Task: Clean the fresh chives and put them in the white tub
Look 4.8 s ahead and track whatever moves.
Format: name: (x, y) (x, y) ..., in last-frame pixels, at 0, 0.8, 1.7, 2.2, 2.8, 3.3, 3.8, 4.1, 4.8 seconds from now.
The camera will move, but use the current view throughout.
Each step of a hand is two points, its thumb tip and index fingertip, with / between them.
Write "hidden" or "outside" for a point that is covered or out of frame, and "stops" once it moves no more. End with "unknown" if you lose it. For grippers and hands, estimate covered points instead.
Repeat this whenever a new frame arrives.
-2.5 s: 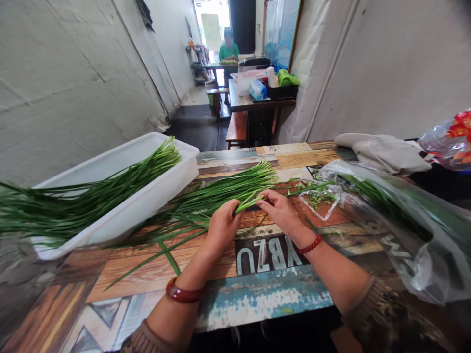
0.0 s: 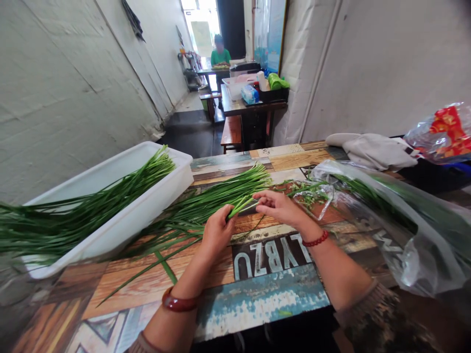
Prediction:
bunch of green chives: (200, 228) (198, 229) (188, 225) (198, 224) stops
left hand: (236, 214)/(236, 218) (230, 220)/(236, 220) (221, 209)/(227, 207) (236, 214)/(236, 218) (239, 214)/(234, 223) stops
right hand: (258, 205)/(254, 199) (261, 197)/(256, 200) (256, 200)/(256, 200) (255, 192)/(254, 197) (250, 207)/(247, 182) (253, 208)/(248, 201) (249, 210)/(239, 190) (265, 195)/(255, 188) (250, 203)/(250, 206)

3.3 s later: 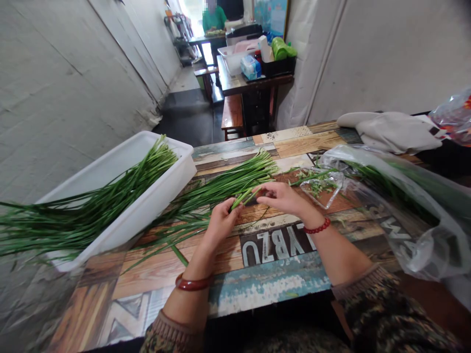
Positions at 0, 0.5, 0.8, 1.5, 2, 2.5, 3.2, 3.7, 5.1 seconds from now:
left hand: (243, 206)/(239, 215) (245, 208)/(240, 217) (244, 207)/(239, 217) (242, 207)/(239, 214) (236, 201)/(237, 205) (233, 199)/(231, 204) (232, 198)/(233, 203) (233, 200)/(234, 206) (239, 205)/(240, 206)
right hand: (258, 200)/(253, 193) (255, 203)/(243, 183) (270, 187)/(259, 180) (255, 195)/(255, 198) (280, 173)/(278, 185) (266, 195)/(266, 196) (273, 184)/(269, 184) (270, 190)/(271, 190) (255, 195)/(254, 191)

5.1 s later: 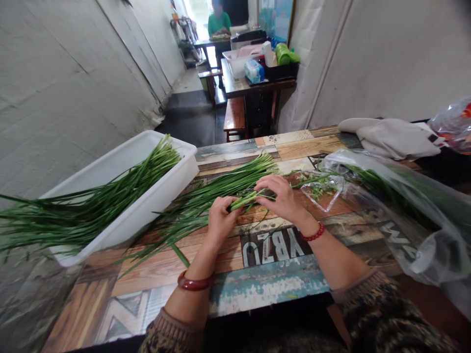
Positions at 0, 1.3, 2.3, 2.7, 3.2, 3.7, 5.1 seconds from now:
left hand: (241, 205)/(242, 207) (243, 208)/(247, 204) (236, 206)/(242, 200) (239, 211)/(249, 200) (243, 211)/(250, 202) (240, 211)/(247, 209) (239, 210)/(245, 208)
right hand: (257, 196)/(257, 192) (259, 194)/(253, 182) (269, 195)/(256, 180) (258, 201)/(250, 182) (262, 197)/(257, 177) (268, 189)/(264, 177) (258, 191)/(260, 196)

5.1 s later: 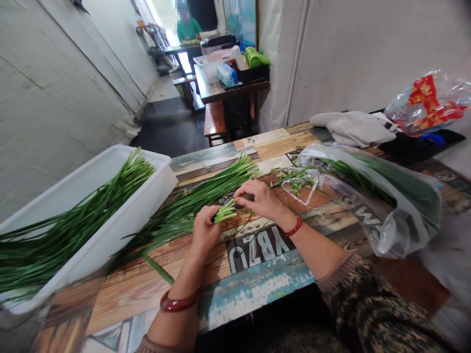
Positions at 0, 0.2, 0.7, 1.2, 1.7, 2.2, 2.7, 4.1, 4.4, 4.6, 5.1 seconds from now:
bunch of green chives: (189, 226) (188, 225) (185, 227) (181, 229) (179, 231) (168, 234) (178, 232) (172, 235) (168, 252) (203, 241) (222, 251)
left hand: (222, 217)/(228, 214) (222, 218)/(228, 214) (223, 216)/(227, 218) (223, 216)/(227, 218) (221, 217)/(226, 219) (218, 210)/(222, 214) (222, 215)/(227, 213) (245, 230)/(243, 217) (239, 229)/(228, 200) (201, 217)/(195, 198) (220, 223)/(221, 207)
right hand: (237, 196)/(240, 200) (235, 200)/(237, 204) (242, 187)/(242, 195) (235, 200)/(237, 198) (237, 201)/(236, 203) (241, 212)/(233, 205) (245, 198)/(226, 183) unknown

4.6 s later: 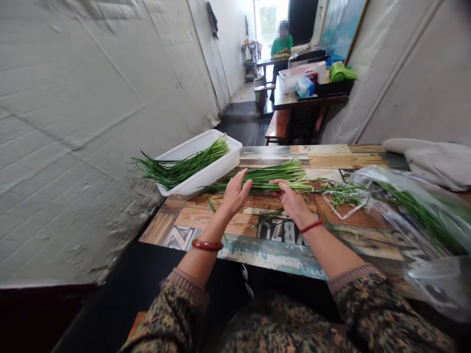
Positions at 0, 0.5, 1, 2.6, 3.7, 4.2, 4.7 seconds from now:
bunch of green chives: (256, 186) (265, 197) (277, 195) (187, 163) (184, 160) (178, 163) hidden
left hand: (252, 182)/(251, 170) (261, 194)/(265, 184) (269, 200)/(270, 196) (212, 155)/(205, 154) (207, 164)/(210, 156) (267, 175)/(273, 173) (254, 180)/(259, 179)
right hand: (279, 184)/(274, 183) (282, 184)/(274, 183) (282, 183)/(272, 183) (261, 208)/(256, 208) (264, 199)/(258, 194) (281, 189)/(275, 184) (289, 183)/(288, 185)

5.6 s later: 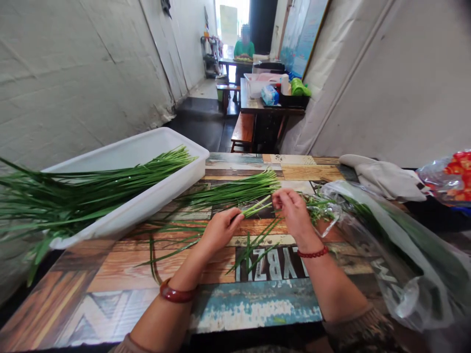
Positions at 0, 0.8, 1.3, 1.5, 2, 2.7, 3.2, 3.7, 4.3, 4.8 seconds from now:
left hand: (243, 216)/(243, 224) (244, 220)/(243, 226) (243, 218)/(242, 222) (240, 215)/(240, 219) (241, 215)/(241, 218) (235, 217)/(240, 213) (239, 211)/(239, 212) (246, 217)/(245, 222) (244, 216)/(240, 223) (243, 213)/(241, 215)
right hand: (281, 194)/(277, 198) (261, 211)/(258, 210) (281, 192)/(279, 197) (281, 198)/(278, 198) (263, 206)/(260, 202) (276, 197)/(270, 196) (274, 204)/(272, 203) (256, 213)/(254, 215) (258, 207)/(256, 211) (280, 195)/(276, 194)

